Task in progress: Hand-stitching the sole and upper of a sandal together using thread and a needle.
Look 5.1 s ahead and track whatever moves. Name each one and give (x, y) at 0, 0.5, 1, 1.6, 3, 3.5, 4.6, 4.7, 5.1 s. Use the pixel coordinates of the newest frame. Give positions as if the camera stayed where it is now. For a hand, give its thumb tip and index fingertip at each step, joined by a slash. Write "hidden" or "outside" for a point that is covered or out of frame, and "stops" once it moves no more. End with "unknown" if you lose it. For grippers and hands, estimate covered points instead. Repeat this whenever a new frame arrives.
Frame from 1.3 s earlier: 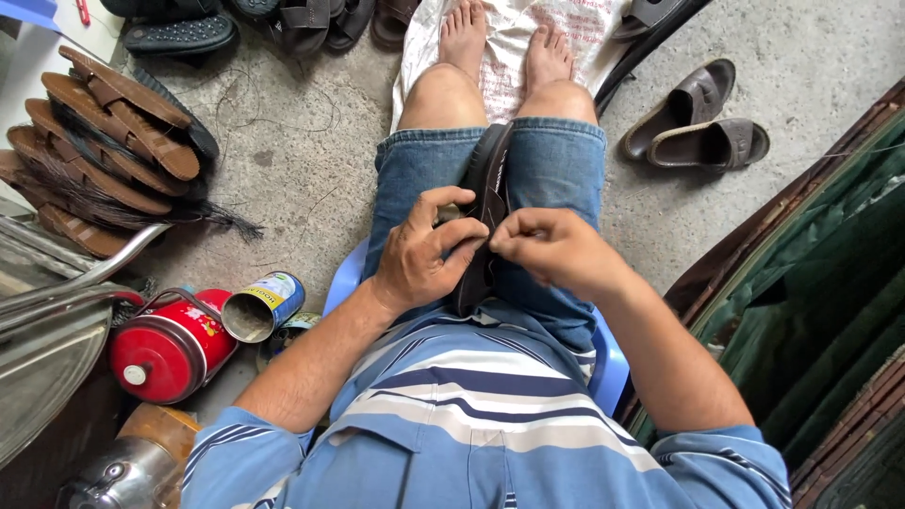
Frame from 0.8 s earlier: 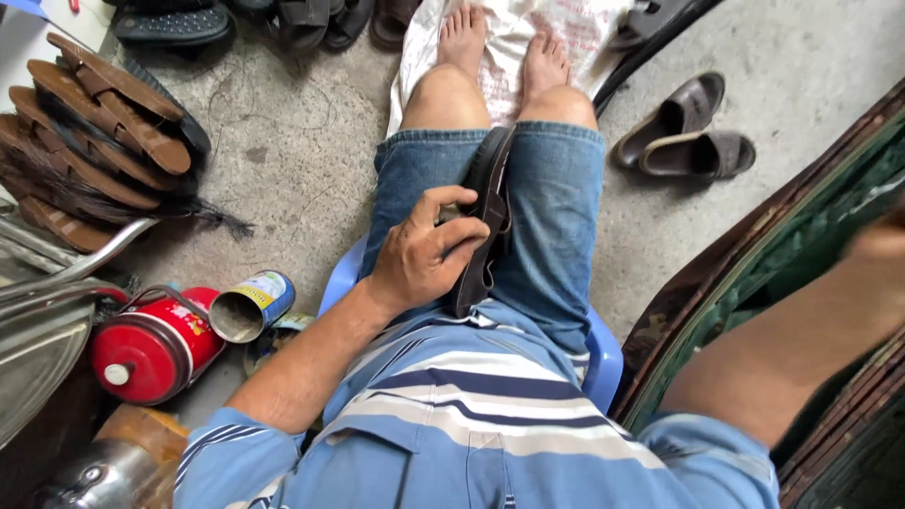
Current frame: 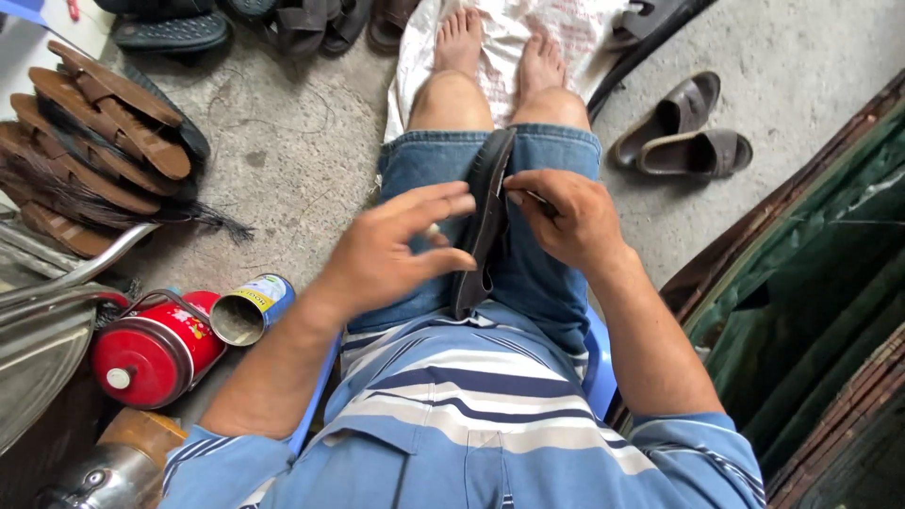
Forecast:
stitching awl needle: (434, 232) (426, 216) (419, 201) (446, 229) hidden hidden (447, 216) (450, 217) (464, 223)
thin dark sewing thread: (522, 235) (503, 234) hidden hidden hidden (545, 216) (552, 225) (553, 226) (517, 205)
left hand: (469, 267)/(470, 202) (414, 223)/(418, 238) (480, 241)/(478, 197) (489, 233)/(490, 207) (462, 220)/(505, 188) (516, 218)/(518, 203) (477, 234)/(489, 226) (474, 235)/(484, 223) (450, 244)/(460, 244)
right hand: (515, 187)/(504, 182) (519, 230)/(527, 218) (536, 216)/(497, 200) (532, 209)/(501, 201) (531, 227)/(500, 203) (591, 219)/(552, 183) (647, 185)/(632, 167) (705, 157)/(682, 147) (521, 192)/(516, 184)

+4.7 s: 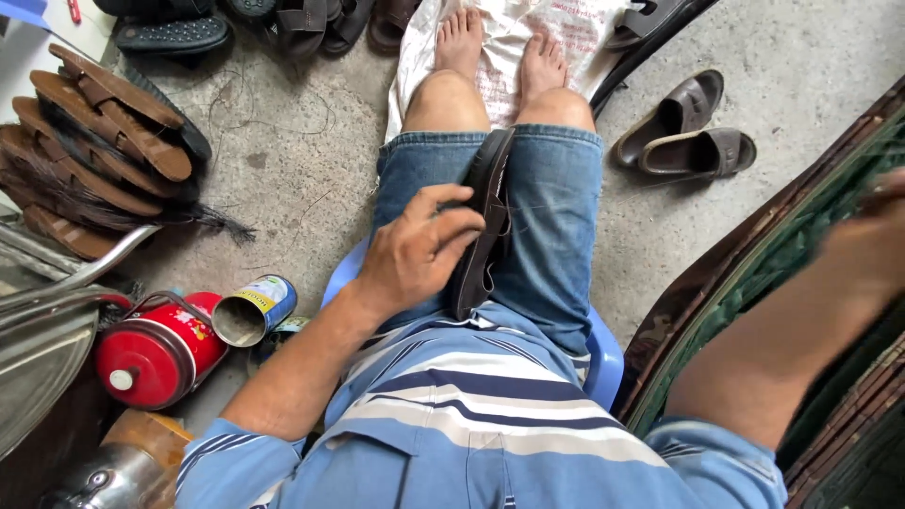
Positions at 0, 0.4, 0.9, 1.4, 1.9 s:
stitching awl needle: (448, 218) (462, 224) (420, 205) (252, 164) (443, 240)
thin dark sewing thread: (552, 226) (515, 205) (503, 199) (424, 207) (671, 175)
left hand: (472, 236)/(482, 223) (447, 245)/(457, 245) (460, 223)/(480, 199) (323, 162)/(324, 157) (482, 228)/(479, 197)
right hand: (705, 156)/(682, 146) (520, 192)/(515, 184) (512, 191)/(506, 183) (549, 217)/(525, 183) (536, 212)/(501, 194)

